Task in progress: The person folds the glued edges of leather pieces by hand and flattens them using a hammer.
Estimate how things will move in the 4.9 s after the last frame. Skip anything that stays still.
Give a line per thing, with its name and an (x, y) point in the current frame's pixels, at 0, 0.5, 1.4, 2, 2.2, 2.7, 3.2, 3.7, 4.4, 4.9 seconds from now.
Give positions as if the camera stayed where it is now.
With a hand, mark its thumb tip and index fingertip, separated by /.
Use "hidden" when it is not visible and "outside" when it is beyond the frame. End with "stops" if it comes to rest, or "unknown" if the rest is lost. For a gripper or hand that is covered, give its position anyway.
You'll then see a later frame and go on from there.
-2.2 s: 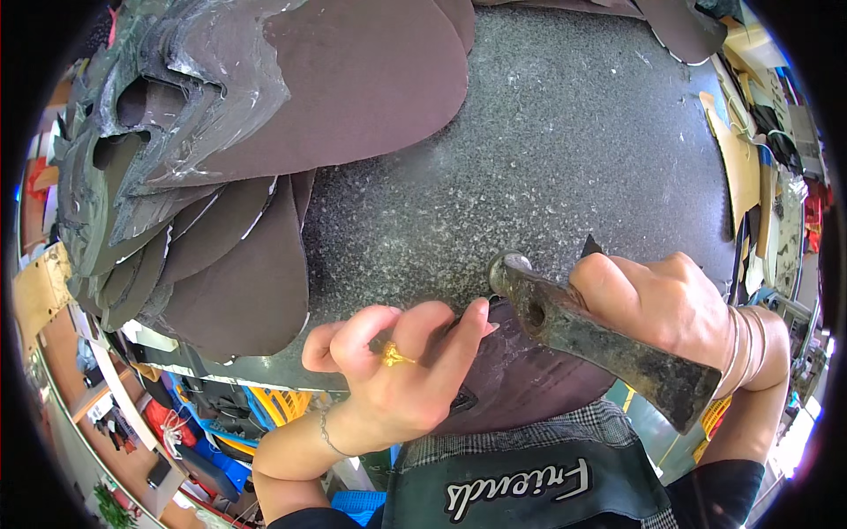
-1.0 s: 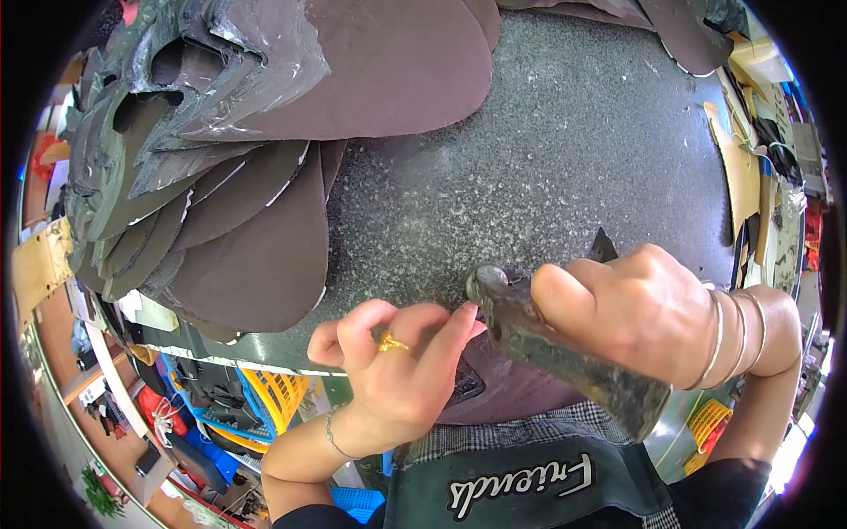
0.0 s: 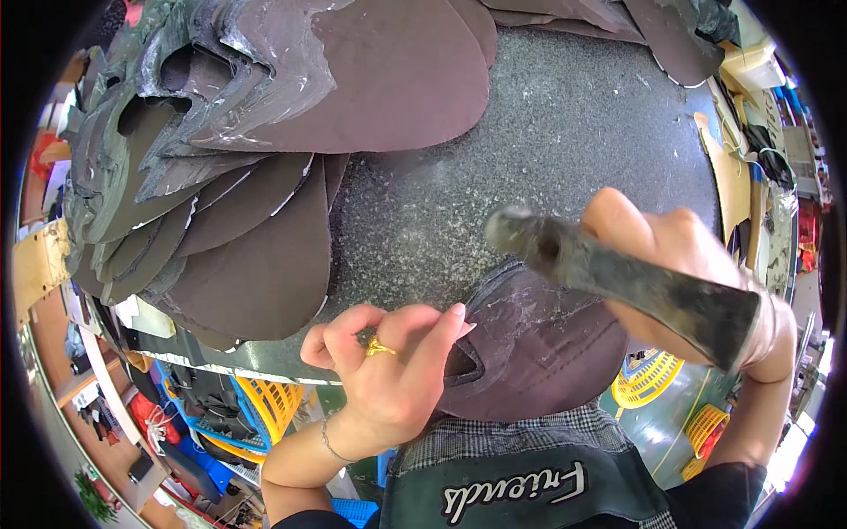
metal hammer: (615, 278) (558, 342) (548, 355) (537, 370) (520, 387) (629, 327) (773, 178) (730, 36) hidden (719, 27)
brown leather piece: (540, 346) (532, 373) (525, 377) (526, 385) (521, 391) (550, 348) (339, 89) stops
brown leather piece: (680, 42) (680, 42) (680, 42) (680, 42) (680, 42) (680, 42) (680, 42) (680, 42) (686, 56) (671, 118)
left hand: (446, 332)/(455, 311) (453, 348)/(452, 333) (456, 350)/(439, 331) (467, 363)/(461, 348) (459, 371)/(458, 375) (477, 332)/(452, 312) unknown
right hand: (601, 279)/(603, 257) (548, 318)/(554, 293) (535, 324)/(543, 307) (540, 334)/(549, 315) (532, 340)/(538, 328) (621, 339)/(623, 316) (751, 180)/(755, 185) (720, 27)/(729, 24) outside (700, 22)/(707, 25)

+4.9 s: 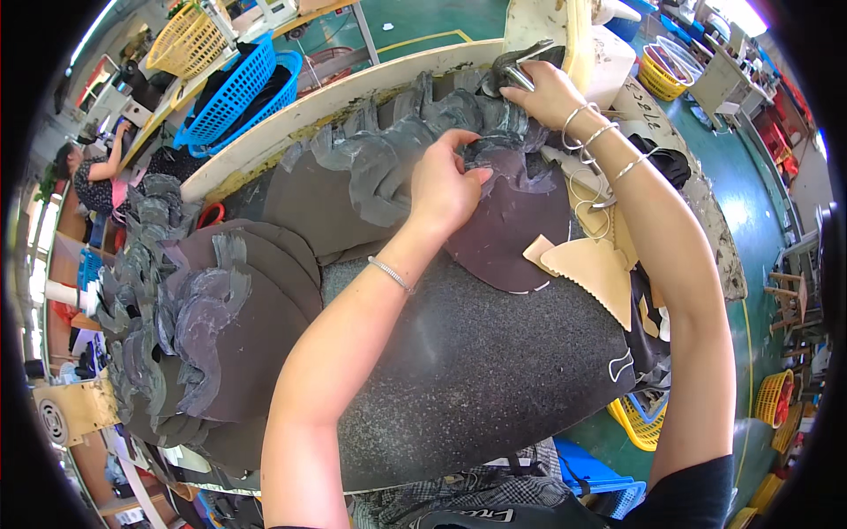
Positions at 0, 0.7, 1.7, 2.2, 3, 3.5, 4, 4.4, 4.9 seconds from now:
metal hammer: (524, 75) (554, 54) (492, 481) (479, 454) (458, 455) (448, 456) (439, 459) (440, 464) (425, 469)
brown leather piece: (513, 218) (435, 205) (429, 477) (421, 475) (417, 476) (414, 479) (416, 482) (410, 485) (410, 492)
left hand: (489, 180)/(473, 149) (312, 254)/(218, 148) (413, 446)/(404, 422) (393, 449)/(392, 433) (395, 451)/(394, 438) (385, 455)/(389, 441) (380, 459)/(384, 450) (386, 469)/(381, 453) (379, 475)/(381, 462)
right hand: (501, 94)/(518, 82) (513, 77)/(531, 75) (483, 478)/(480, 461) (462, 451)/(473, 436) (438, 454)/(452, 436) (434, 452)/(440, 433) (430, 447)/(434, 432) (439, 447)/(432, 432) (419, 454)/(415, 441)

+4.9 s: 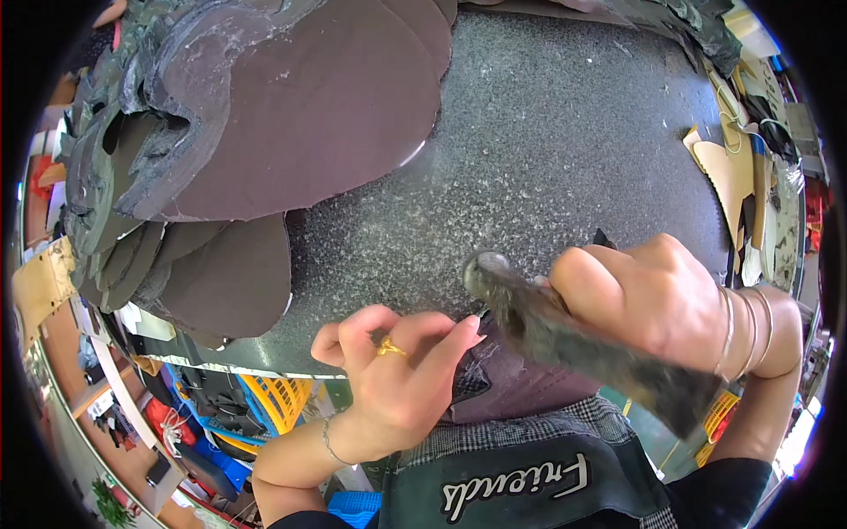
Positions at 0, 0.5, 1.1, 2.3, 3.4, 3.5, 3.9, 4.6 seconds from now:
metal hammer: (582, 346) (611, 294) (603, 300) (557, 323) (719, 129) (694, 106) (613, 68) (681, 180)
brown leather piece: (516, 384) (513, 342) (519, 355) (524, 366) (199, 125) stops
stack of brown leather pieces: outside outside outside outside outside outside (506, 9) (630, 13)
left hand: (447, 349)/(468, 328) (450, 295)/(459, 266) (445, 309)/(459, 286) (454, 325)/(455, 307) (358, 188)/(376, 89) (356, 175)/(384, 32) (278, 152)/(323, 46) outside
right hand: (565, 321)/(582, 295) (591, 309)/(587, 266) (575, 309)/(582, 258) (542, 290)/(545, 271) (676, 150)/(689, 111) (663, 119)/(676, 71) (617, 64)/(611, 37) (679, 197)/(697, 165)

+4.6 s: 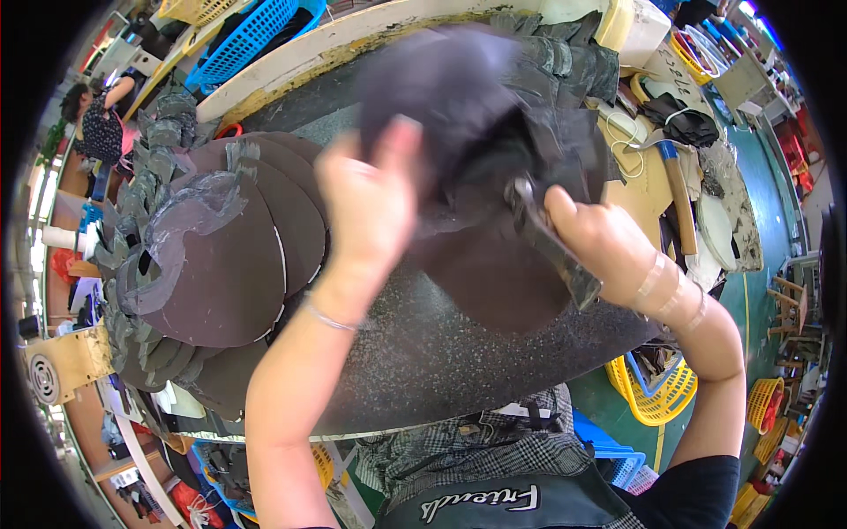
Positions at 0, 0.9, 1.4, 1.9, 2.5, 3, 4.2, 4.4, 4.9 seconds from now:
metal hammer: (549, 245) (585, 208) (563, 209) (536, 338) (501, 411) (490, 396) (475, 398) (465, 397) (451, 399)
brown leather piece: (443, 116) (490, 251) (484, 267) (449, 422) (440, 427) stops
left hand: (414, 123)/(396, 134) (415, 167)/(431, 173) (429, 198)/(445, 196) (400, 399)/(403, 372) (411, 385)/(412, 368) (402, 391)/(405, 374) (397, 398)/(391, 377) (394, 403)/(393, 383) (380, 417)/(378, 398)
right hand: (554, 259)/(559, 226) (553, 228)/(551, 201) (545, 224)/(554, 204) (511, 361)/(518, 336) (492, 416)/(481, 383) (465, 394)/(480, 375) (459, 381)/(464, 363) (452, 379)/(452, 365) (436, 393)/(440, 373)

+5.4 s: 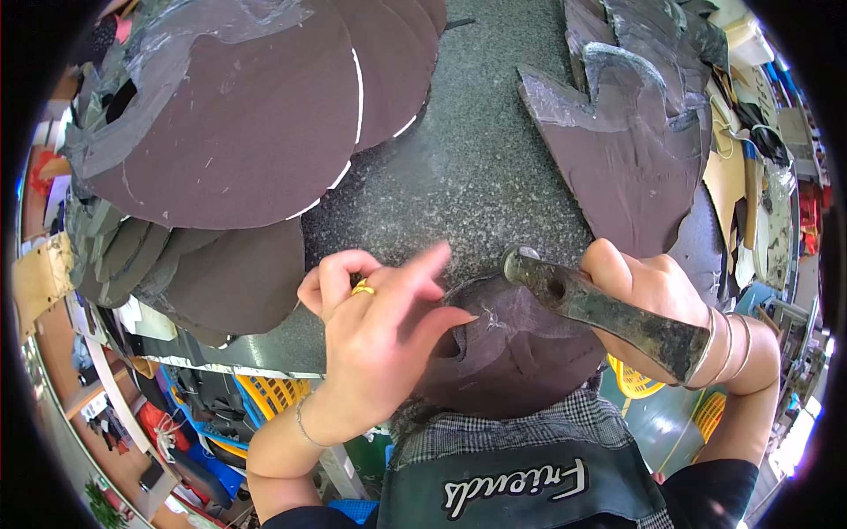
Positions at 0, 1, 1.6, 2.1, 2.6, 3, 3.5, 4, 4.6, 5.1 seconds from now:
metal hammer: (602, 309) (558, 330) (542, 342) (518, 371) (752, 226) (728, 99) (712, 125) (717, 124) (701, 90) (681, 79)
brown leather piece: (513, 350) (516, 371) (512, 376) (509, 389) (337, 125) (345, 94) stops
brown leather piece: (622, 152) (622, 152) (622, 152) (622, 152) (622, 152) (585, 117) (544, 62) (599, 164) (591, 184) (588, 191)
left hand: (442, 307)/(453, 284) (453, 340)/(446, 317) (456, 341)/(448, 327) (456, 366)/(453, 351) (253, 110)/(262, 53) (632, 259)/(668, 170) (436, 28)/(450, 13) (561, 212)/(579, 206) (616, 88)/(638, 79) (605, 92)/(633, 89)
right hand: (586, 310)/(588, 286) (538, 309)/(546, 290) (529, 311)/(538, 297) (521, 324)/(521, 305) (718, 243)/(730, 216) (704, 101)/(703, 86) (673, 129)/(695, 124) (676, 130)/(697, 122) (662, 120)/(669, 75) (661, 118)/(651, 81)

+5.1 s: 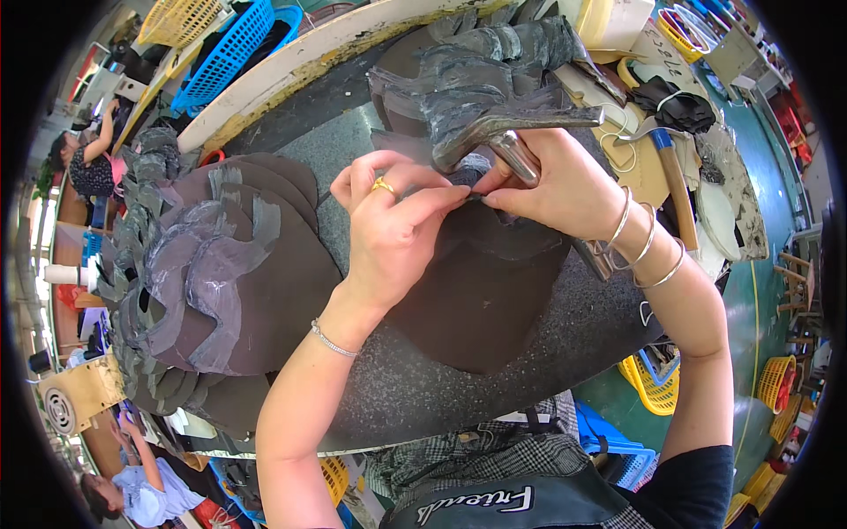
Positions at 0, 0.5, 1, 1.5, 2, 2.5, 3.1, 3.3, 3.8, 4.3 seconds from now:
metal hammer: (513, 143) (515, 145) (475, 139) (508, 172) (465, 114) (440, 125) (410, 128) (400, 133) (408, 148) (413, 166)
brown leather piece: (476, 284) (486, 244) (479, 278) (489, 281) (493, 274) (494, 274) (493, 268) (494, 268) (493, 314) (494, 303)
left hand: (444, 205)/(457, 194) (503, 320)/(495, 265) (425, 219)/(416, 182) (434, 220)/(422, 197) (426, 202)/(425, 193) (425, 201)/(421, 192) (428, 201)/(428, 195) (427, 195)/(424, 187) (425, 252)/(425, 248) (443, 245)/(430, 234)
right hand: (498, 203)/(485, 166) (503, 198)/(499, 177) (475, 189)/(461, 157) (491, 201)/(490, 177) (450, 165)/(450, 134) (443, 168)/(462, 143) (445, 180)/(454, 148) (449, 175)/(451, 148) (451, 197)/(461, 189) (462, 203)/(462, 190)

